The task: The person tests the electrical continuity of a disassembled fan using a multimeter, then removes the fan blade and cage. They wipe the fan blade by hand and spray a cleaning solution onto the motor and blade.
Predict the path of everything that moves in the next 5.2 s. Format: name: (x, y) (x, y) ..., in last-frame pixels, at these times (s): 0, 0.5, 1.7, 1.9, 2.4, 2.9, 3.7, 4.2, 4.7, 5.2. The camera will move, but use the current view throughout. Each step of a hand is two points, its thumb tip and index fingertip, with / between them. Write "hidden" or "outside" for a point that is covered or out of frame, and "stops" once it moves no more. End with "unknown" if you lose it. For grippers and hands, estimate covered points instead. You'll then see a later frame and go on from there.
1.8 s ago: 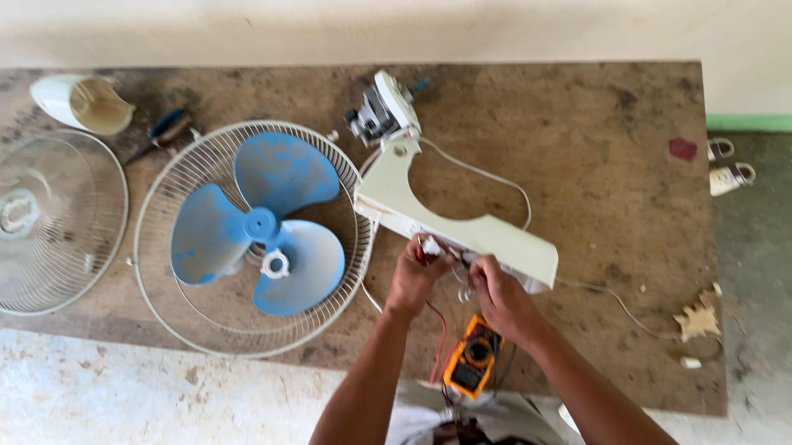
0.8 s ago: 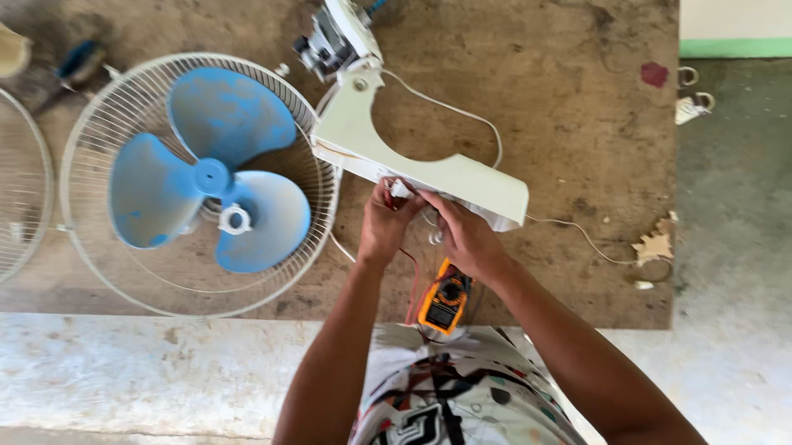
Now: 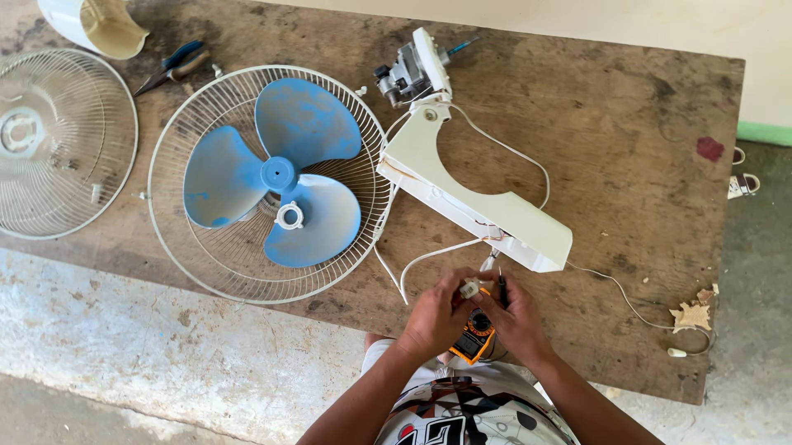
white plastic ring nut: (290, 216) (290, 216) (290, 216) (290, 216) (290, 216) (281, 218) (323, 200) (335, 177) (342, 182) hidden
white power plug with cord: (470, 289) (419, 239) stops
red multimeter probe: (455, 298) (432, 302) (577, 273) stops
orange digital multimeter: (474, 335) (474, 335) (474, 335) (474, 335) (457, 294) (315, 250) stops
left hand: (471, 299)/(472, 273) (430, 313)/(429, 286) (357, 331)/(347, 315) (342, 324)/(335, 310) (283, 244)/(275, 226) (287, 229)/(276, 204) (249, 216)/(238, 206) (276, 198)/(251, 163) (259, 190)/(252, 163) (231, 162)/(220, 135)
right hand: (476, 295)/(480, 279) (491, 286)/(494, 271) (537, 291)/(535, 277) (493, 311)/(485, 297) (471, 299)/(466, 279) (411, 267)/(419, 239) (310, 209)/(316, 183) (317, 181)/(332, 169) (322, 189)/(339, 181) (310, 180)/(323, 160)

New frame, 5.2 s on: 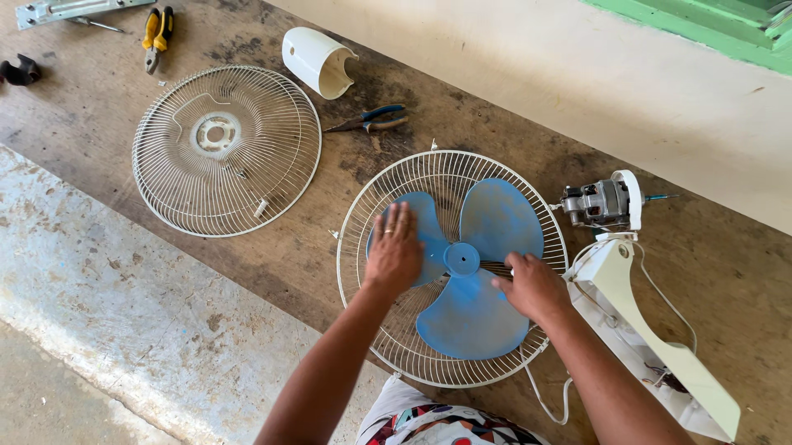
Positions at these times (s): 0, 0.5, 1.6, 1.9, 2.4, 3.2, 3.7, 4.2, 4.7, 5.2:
blue three-blade fan propeller: (462, 258) (460, 259) (455, 256) (459, 259) (467, 262) (484, 290) (518, 262) (533, 242) (532, 244) (538, 245)
white plastic ring nut: hidden hidden hidden hidden hidden hidden hidden (402, 273) (318, 253) (336, 262)
left hand: (420, 239)/(413, 208) (415, 250)/(411, 219) (440, 266)/(436, 261) (415, 252)/(415, 229) (432, 262)/(434, 236) (420, 267)/(423, 245) (420, 268)/(421, 262) (402, 273)/(400, 263) (319, 251)/(319, 239) (410, 289)/(409, 264)
right hand: (493, 281)/(509, 264) (471, 281)/(485, 273) (450, 265)/(459, 245) (450, 278)/(467, 234) (460, 284)/(469, 243) (487, 313)/(488, 267) (519, 279)/(520, 237) (530, 257)/(532, 219) stops

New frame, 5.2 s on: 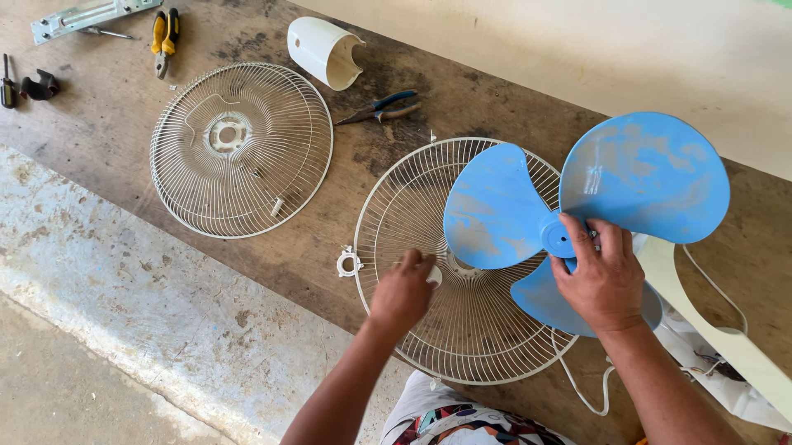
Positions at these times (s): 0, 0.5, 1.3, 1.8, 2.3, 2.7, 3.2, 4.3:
blue three-blade fan propeller: (563, 237) (553, 241) (543, 244) (589, 228) (607, 236) (601, 239) (534, 253) (510, 265)
front fan grille with logo cap: (470, 258) (470, 258) (470, 258) (432, 241) (369, 119) (419, 121) (308, 93) (266, 167)
white round blade cap: (432, 274) (333, 224) (353, 231) stops
left hand: (426, 284)/(425, 258) (344, 215)/(335, 216) (351, 251)/(341, 246) (327, 256)/(333, 244) (257, 175)/(254, 142) (295, 164)/(308, 134) (183, 173)/(194, 142) (292, 280)/(302, 236)
right hand: (555, 251)/(562, 214) (546, 257)/(554, 219) (535, 258)/(544, 220) (569, 248)/(596, 209) (584, 252)/(623, 215) (579, 257)/(615, 220) (522, 273)/(539, 234) (504, 284)/(510, 245)

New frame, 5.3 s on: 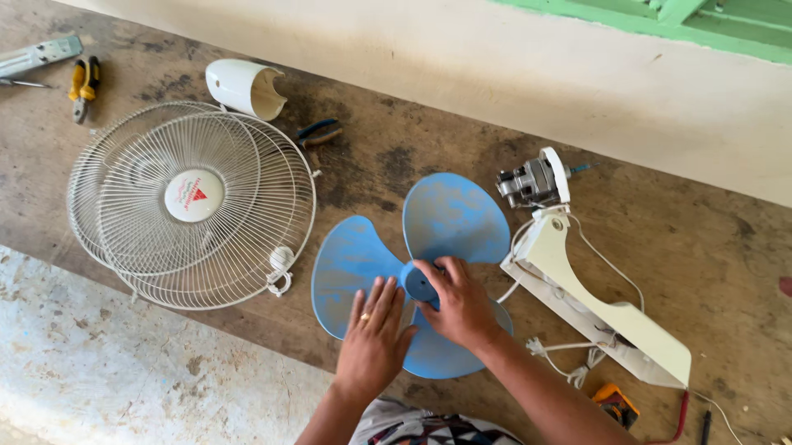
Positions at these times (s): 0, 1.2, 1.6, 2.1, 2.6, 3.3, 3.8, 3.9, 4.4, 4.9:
blue three-blade fan propeller: (422, 282) (413, 260) (408, 264) (418, 268) (418, 268) (418, 268) (418, 268) (418, 268) (418, 263) (410, 263)
orange digital multimeter: (614, 408) (614, 408) (614, 408) (614, 408) (614, 408) (614, 408) (633, 423) (630, 417) (634, 390) (619, 374)
left hand: (409, 326)/(396, 286) (370, 314)/(375, 269) (369, 311)/(366, 262) (356, 290)/(367, 254) (383, 293)/(386, 267) (415, 283)/(409, 244) (419, 284)/(412, 248) (420, 283)/(412, 247) (424, 281)/(418, 242) (417, 280)/(411, 243)
right hand: (420, 297)/(416, 257) (402, 275)/(413, 239) (398, 280)/(405, 245) (433, 299)/(449, 269) (453, 339)/(461, 316) (498, 380)/(506, 367) (596, 411)/(665, 429) (594, 410)/(662, 424) (590, 379)/(644, 377) (555, 244)/(596, 249)

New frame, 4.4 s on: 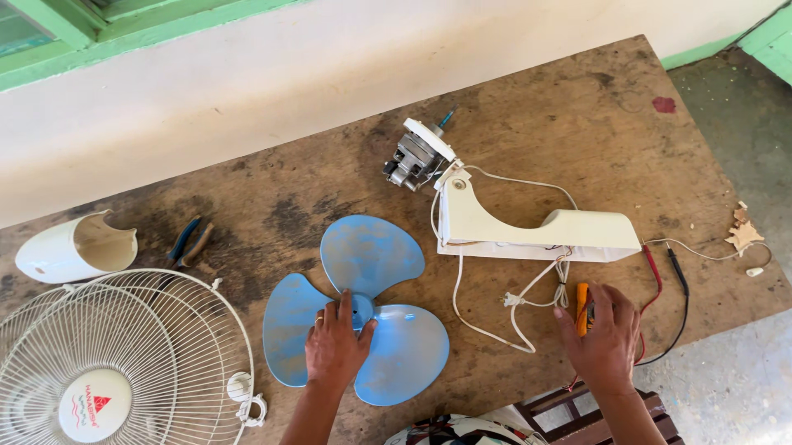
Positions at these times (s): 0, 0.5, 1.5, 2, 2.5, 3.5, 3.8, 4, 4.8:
blue three-blade fan propeller: (356, 311) (349, 317) (337, 324) (326, 327) (348, 304) (413, 247) (402, 263) (410, 260) (418, 282)
orange digital multimeter: (590, 311) (572, 318) (511, 340) stops
white fan body with motor: (510, 236) (513, 239) (503, 250) (499, 253) (480, 267) stops
left hand: (372, 325)/(343, 292) (366, 327)/(338, 297) (356, 333)/(331, 307) (343, 336)/(311, 310) (363, 318)/(324, 291) (367, 338)/(339, 322) (383, 340)/(357, 305) (362, 346)/(329, 313) (361, 328)/(340, 292)
right hand: (557, 312)/(594, 283) (458, 216)/(494, 195) (431, 243)/(455, 199) (422, 239)/(452, 198) (420, 299)/(426, 294) (481, 266)/(487, 257) (472, 275)/(477, 265) (480, 271)/(485, 263) (488, 276)/(488, 270)

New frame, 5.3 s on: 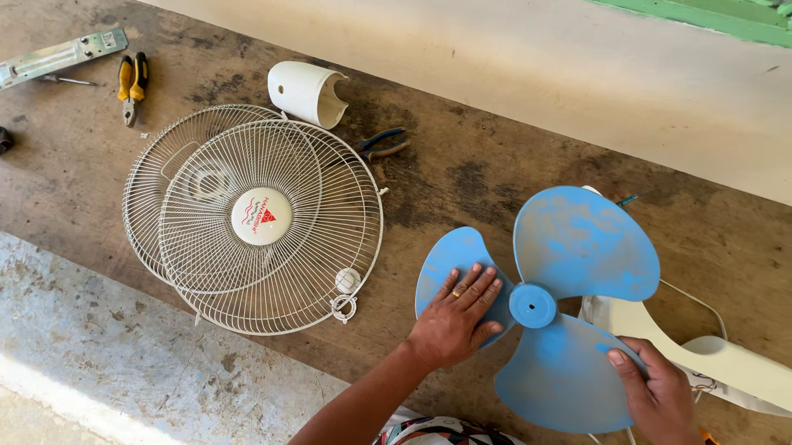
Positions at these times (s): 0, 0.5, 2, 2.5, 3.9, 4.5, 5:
blue three-blade fan propeller: (532, 305) (526, 306) (428, 258) (434, 261) (424, 276) (430, 287) (430, 288)
left hand: (493, 319)/(489, 274) (472, 303)/(465, 258) (420, 282)/(398, 265) (419, 280)/(399, 272) (425, 305)/(400, 298) (429, 316)/(404, 307) (428, 315)/(403, 305)
right hand: (616, 355)/(614, 344) (606, 351)/(603, 343) (490, 360)/(492, 342) (510, 358)/(513, 343) (473, 324)/(484, 270) (462, 302)/(469, 254) (466, 292)/(478, 246)

